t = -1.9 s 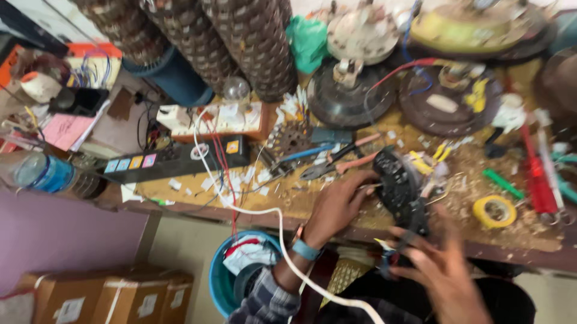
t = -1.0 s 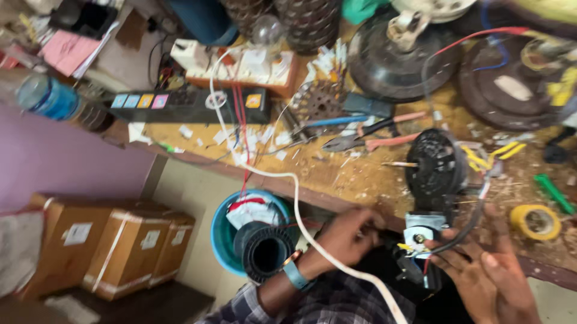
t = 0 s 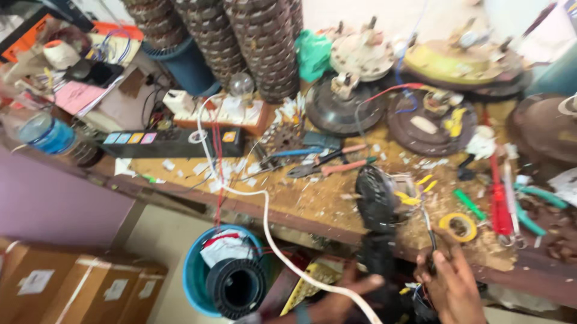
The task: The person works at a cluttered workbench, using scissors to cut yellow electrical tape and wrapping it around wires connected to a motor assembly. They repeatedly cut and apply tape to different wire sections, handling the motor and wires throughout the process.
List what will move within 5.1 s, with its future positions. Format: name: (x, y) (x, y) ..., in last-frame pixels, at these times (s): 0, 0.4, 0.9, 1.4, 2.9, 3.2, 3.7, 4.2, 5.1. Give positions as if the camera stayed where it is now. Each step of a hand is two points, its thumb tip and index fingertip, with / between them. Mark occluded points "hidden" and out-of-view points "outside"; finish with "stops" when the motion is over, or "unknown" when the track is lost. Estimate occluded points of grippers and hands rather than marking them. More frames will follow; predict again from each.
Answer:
small electric motor with black mount and wires: (386, 196) (376, 185) (379, 188) (374, 184) (375, 172) (373, 170) (380, 169) (379, 168) (386, 173)
left hand: (380, 278)/(377, 254) (304, 220)/(305, 210) (373, 256)/(377, 242) (389, 228)/(386, 208) (403, 197)/(396, 181) (398, 191)/(393, 182) (405, 191)/(397, 182) (394, 185)/(387, 178) (376, 196)/(399, 182)
right hand: (440, 256)/(435, 232) (407, 271)/(396, 261) (395, 269)/(381, 252) (381, 267)/(385, 253) (403, 195)/(406, 188) (392, 209)/(403, 190) (397, 205)/(405, 188) (398, 199)/(404, 182) (398, 198)/(403, 184)

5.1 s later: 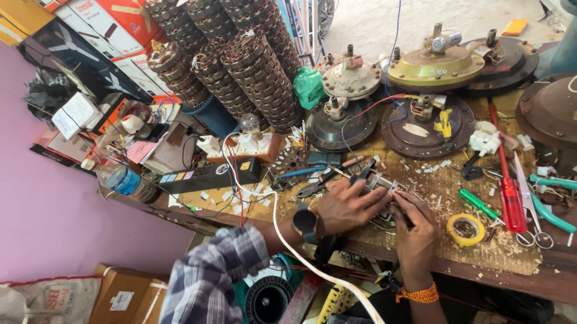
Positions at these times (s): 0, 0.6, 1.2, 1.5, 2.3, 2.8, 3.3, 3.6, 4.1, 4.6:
left hand: (368, 205)/(387, 191) (370, 201)/(394, 193) (388, 207)/(377, 197) (395, 214)/(387, 201) (397, 234)/(398, 197) (390, 218)/(401, 201) (402, 213)/(398, 209) (405, 213)/(425, 189) (404, 212)/(418, 193) (409, 211)/(414, 206)
right hand: (393, 207)/(396, 193) (396, 207)/(403, 199) (389, 213)/(398, 191) (395, 209)/(397, 192) (427, 218)/(426, 211) (422, 222)/(420, 211) (415, 228)/(410, 225) (415, 221)/(429, 219) (406, 244)/(412, 228) (416, 225)/(424, 217)

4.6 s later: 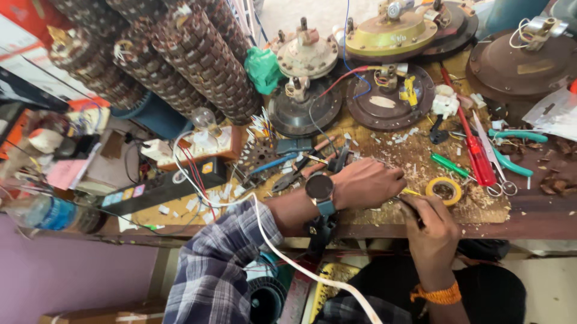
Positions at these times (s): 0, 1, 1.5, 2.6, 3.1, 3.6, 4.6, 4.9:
left hand: (390, 189)/(393, 183) (379, 217)/(400, 190) (370, 197)/(392, 194) (379, 187)/(392, 176) (379, 185)/(381, 175) (383, 186)/(382, 177) (381, 195)/(398, 171) (389, 191)/(388, 175)
right hand: (401, 204)/(407, 194) (403, 194)/(396, 185) (398, 190)/(393, 184) (393, 195)/(392, 186) (392, 200)/(403, 180) (401, 193)/(397, 174) (403, 190)/(401, 182) (405, 189)/(397, 185)

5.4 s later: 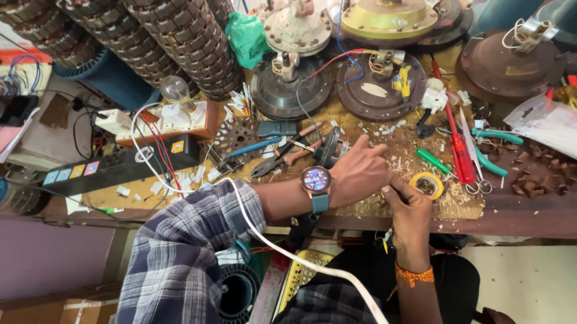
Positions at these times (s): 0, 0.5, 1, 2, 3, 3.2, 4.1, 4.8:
small electric motor with black mount and wires: (339, 153) (340, 155) (340, 154) (336, 159) (332, 160) (335, 162) (336, 165) (330, 165)
white cable tie: hidden hidden hidden hidden (367, 220) (371, 215) (384, 199) hidden
left hand: (376, 182)/(371, 181) (376, 189)/(385, 185) (377, 190)/(383, 182) (379, 192)/(386, 177) (378, 186)/(381, 182) (379, 188)/(385, 183) (377, 196)/(375, 189) (360, 208)/(368, 197)
right hand: (383, 188)/(382, 180) (386, 194)/(387, 188) (519, 133)/(507, 122) unknown

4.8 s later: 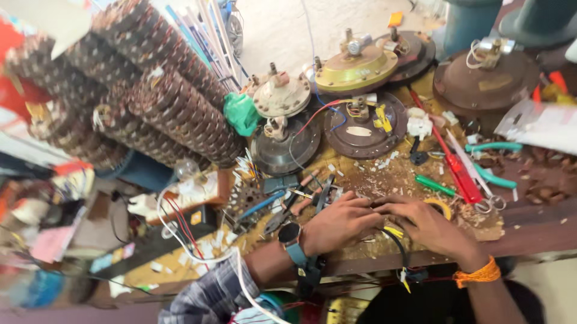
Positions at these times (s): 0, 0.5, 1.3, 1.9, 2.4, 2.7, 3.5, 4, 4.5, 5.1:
white cable tie: hidden hidden (393, 208) (378, 211) (380, 220) (379, 223) (377, 226) hidden hidden (383, 219)
left hand: (375, 236)/(381, 223) (361, 232)/(375, 222) (372, 226)/(374, 219) (375, 226)/(380, 217) (373, 231)/(371, 220) (369, 233)/(369, 223) (371, 235)/(374, 223) (374, 232)/(369, 224) (372, 231)/(369, 222) (369, 235)/(376, 223)
right hand: (392, 223)/(376, 207) (390, 226)/(385, 210) (389, 214)/(389, 205) (380, 219)/(380, 210) (389, 220)/(387, 210) (386, 221)/(385, 210) (387, 226)/(382, 216) (379, 237)/(380, 224) (389, 207)/(393, 204) (390, 205)/(393, 203)

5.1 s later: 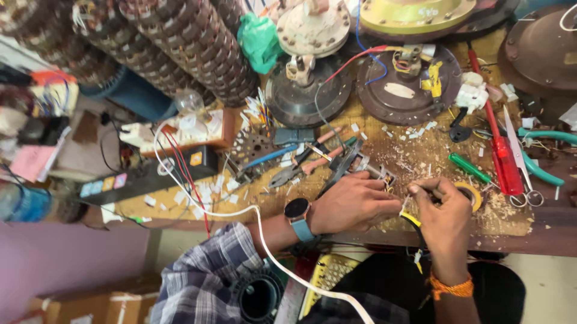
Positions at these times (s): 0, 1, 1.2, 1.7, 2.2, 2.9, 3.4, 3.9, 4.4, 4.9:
small electric motor with black mount and wires: (365, 169) (359, 177) (356, 179) (352, 177) (359, 179) stops
white cable tie: (405, 202) (406, 203) (406, 203) (395, 212) (395, 215) (394, 218) (392, 218) (383, 215) (393, 216) (395, 218)
left hand: (388, 219)/(397, 207) (390, 264)/(393, 246) (388, 238)/(386, 225) (379, 223)/(381, 214) (377, 225)/(375, 218) (378, 221)/(380, 218) (379, 223)/(372, 214) (374, 221)/(368, 210) (374, 219)/(370, 208) (373, 221)/(373, 209)
right hand: (414, 187)/(417, 184) (408, 224)/(405, 215) (395, 227)/(398, 216) (408, 218)/(401, 211) (405, 201)/(400, 196) (393, 201)/(389, 184) (392, 187)/(394, 180) (394, 198)/(390, 193) (399, 196)/(404, 179) (404, 187)/(408, 178)

